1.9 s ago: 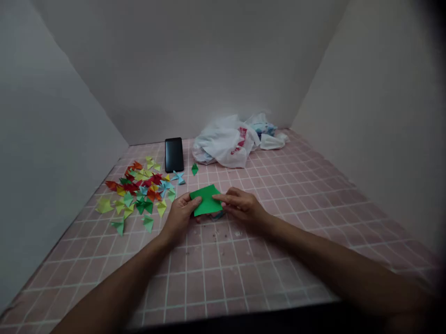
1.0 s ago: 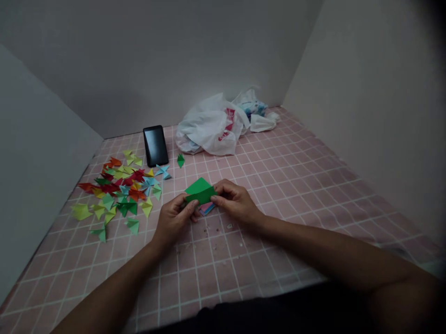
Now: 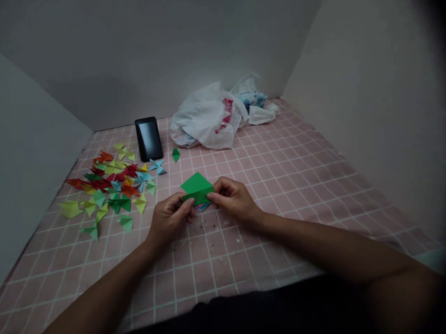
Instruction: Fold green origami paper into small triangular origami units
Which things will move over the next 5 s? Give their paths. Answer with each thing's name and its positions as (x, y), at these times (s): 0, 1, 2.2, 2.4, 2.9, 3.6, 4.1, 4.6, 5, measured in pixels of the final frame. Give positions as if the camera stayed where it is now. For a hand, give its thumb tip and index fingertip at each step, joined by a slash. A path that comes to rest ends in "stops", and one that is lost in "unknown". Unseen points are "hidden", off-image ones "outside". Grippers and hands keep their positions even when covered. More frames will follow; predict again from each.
green origami paper sheet: (198, 196) (197, 201) (198, 203) (198, 203) (198, 204) (201, 218) (202, 206) (204, 213) (200, 203)
left hand: (194, 201)/(194, 210) (197, 205)/(194, 210) (193, 201)/(190, 207) (193, 201)/(189, 210) (192, 201)/(189, 210) (201, 209)/(198, 217) (199, 205)/(196, 215) (201, 208)/(195, 219) (196, 202)/(192, 212)
right hand: (206, 195)/(217, 196) (205, 201)/(210, 201) (204, 200)/(210, 203) (204, 200)/(210, 202) (204, 200)/(210, 203) (203, 206)/(207, 211) (197, 210)/(204, 213) (202, 199)/(211, 211) (196, 206)/(206, 217)

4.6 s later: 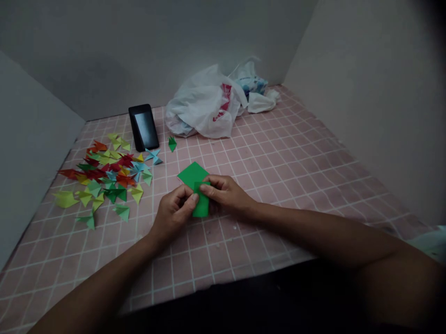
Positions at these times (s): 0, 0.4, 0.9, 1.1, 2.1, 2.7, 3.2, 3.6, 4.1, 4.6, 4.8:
green origami paper sheet: (201, 200) (196, 191) (192, 190) (197, 202) (196, 192) (197, 195) (198, 199) (194, 192) (197, 187) (200, 165) (186, 161)
left hand: (197, 196)/(191, 207) (192, 190)/(189, 200) (195, 189)/(194, 200) (198, 191)/(194, 198) (195, 188)/(191, 195) (192, 189)/(190, 199) (196, 195)/(190, 205) (194, 188)/(189, 197) (176, 176)/(184, 184) (202, 160)/(199, 170) (186, 154)/(184, 166)
right hand: (198, 187)/(208, 199) (192, 194)/(202, 204) (197, 190)/(208, 199) (198, 194)/(212, 201) (200, 185)/(203, 188) (198, 183)/(203, 190) (198, 188)/(201, 194) (203, 182)/(206, 181) (208, 178)/(212, 178) (216, 158)/(220, 162) (202, 147)/(206, 151)

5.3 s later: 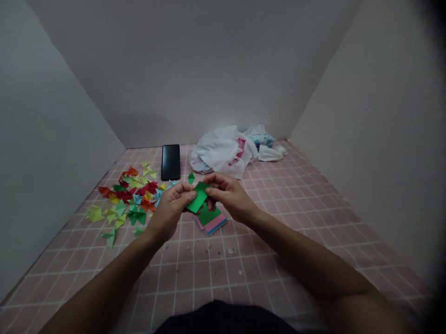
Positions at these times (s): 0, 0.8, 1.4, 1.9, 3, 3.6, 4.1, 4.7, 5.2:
green origami paper sheet: (198, 197) (197, 186) (198, 192) (197, 189) (198, 190) (199, 193) stops
left hand: (199, 192)/(197, 192) (189, 186)/(190, 188) (195, 189)/(193, 197) (192, 188)/(191, 196) (198, 194)/(194, 203) (203, 197)/(199, 203) (197, 190)/(197, 203) (198, 191)/(196, 199) (192, 186)/(193, 196)
right hand: (204, 191)/(204, 185) (209, 180)/(207, 182) (205, 187)/(208, 194) (202, 193)/(205, 191) (205, 189)/(208, 191) (205, 189)/(214, 197) (205, 190)/(209, 197) (197, 198)/(202, 203) (200, 193)/(206, 205)

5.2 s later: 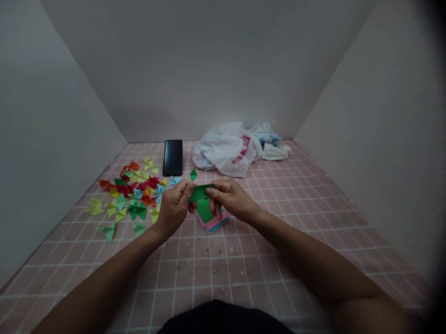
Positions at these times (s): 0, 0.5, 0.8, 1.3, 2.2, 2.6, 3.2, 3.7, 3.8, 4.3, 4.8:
left hand: (195, 181)/(195, 192) (203, 188)/(198, 196) (195, 184)/(194, 187) (203, 191)/(199, 191) (203, 191)/(201, 195) (204, 187)/(205, 198) (206, 188)/(205, 195) (204, 188)/(204, 193) (205, 187)/(205, 192) (205, 192)/(207, 192) (202, 192)/(201, 196)
right hand: (203, 189)/(209, 201) (211, 186)/(201, 184) (209, 180)/(205, 183) (208, 191)/(207, 183) (213, 191)/(209, 192) (213, 192)/(210, 193) (211, 188)/(213, 189) (212, 189)/(213, 188) (212, 189)/(214, 188) (211, 187)/(213, 187) (214, 193)/(214, 196)

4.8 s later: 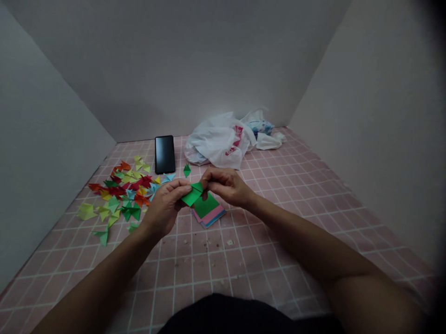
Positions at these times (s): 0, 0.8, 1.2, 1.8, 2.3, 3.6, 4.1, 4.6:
left hand: (194, 188)/(193, 192) (197, 185)/(195, 193) (193, 183)/(193, 190) (194, 184)/(194, 192) (196, 185)/(196, 192) (194, 186)/(193, 182) stops
right hand: (206, 187)/(206, 191) (207, 188)/(204, 192) (204, 173)/(202, 178) (196, 180)/(208, 188) (199, 180)/(209, 189) (202, 181)/(206, 184) stops

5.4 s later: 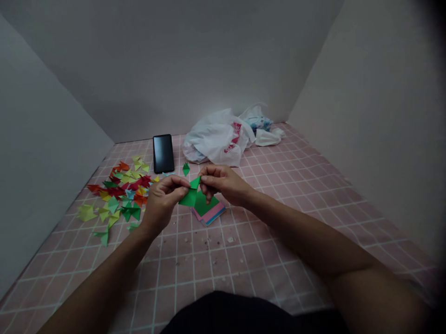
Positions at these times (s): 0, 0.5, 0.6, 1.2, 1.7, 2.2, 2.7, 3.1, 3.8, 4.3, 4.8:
green origami paper sheet: (191, 193) (195, 196) (195, 196) (192, 194) (194, 197) (194, 188) (197, 183) (195, 192) (197, 192) (197, 192) (193, 191)
left hand: (187, 189)/(188, 187) (191, 192)/(193, 192) (191, 192)/(192, 192) (195, 184)/(192, 193) (199, 187)/(196, 196) (189, 183)/(187, 182) (195, 189)/(189, 192) (192, 189)/(191, 191) (194, 190)/(194, 190) (194, 186)/(191, 192) (191, 183)/(188, 190)
right hand: (198, 179)/(201, 182) (194, 180)/(205, 188) (195, 180)/(204, 188) (198, 180)/(205, 189) (193, 187)/(203, 192) (196, 179)/(206, 183) (194, 180)/(198, 182) (196, 188)/(195, 184) stops

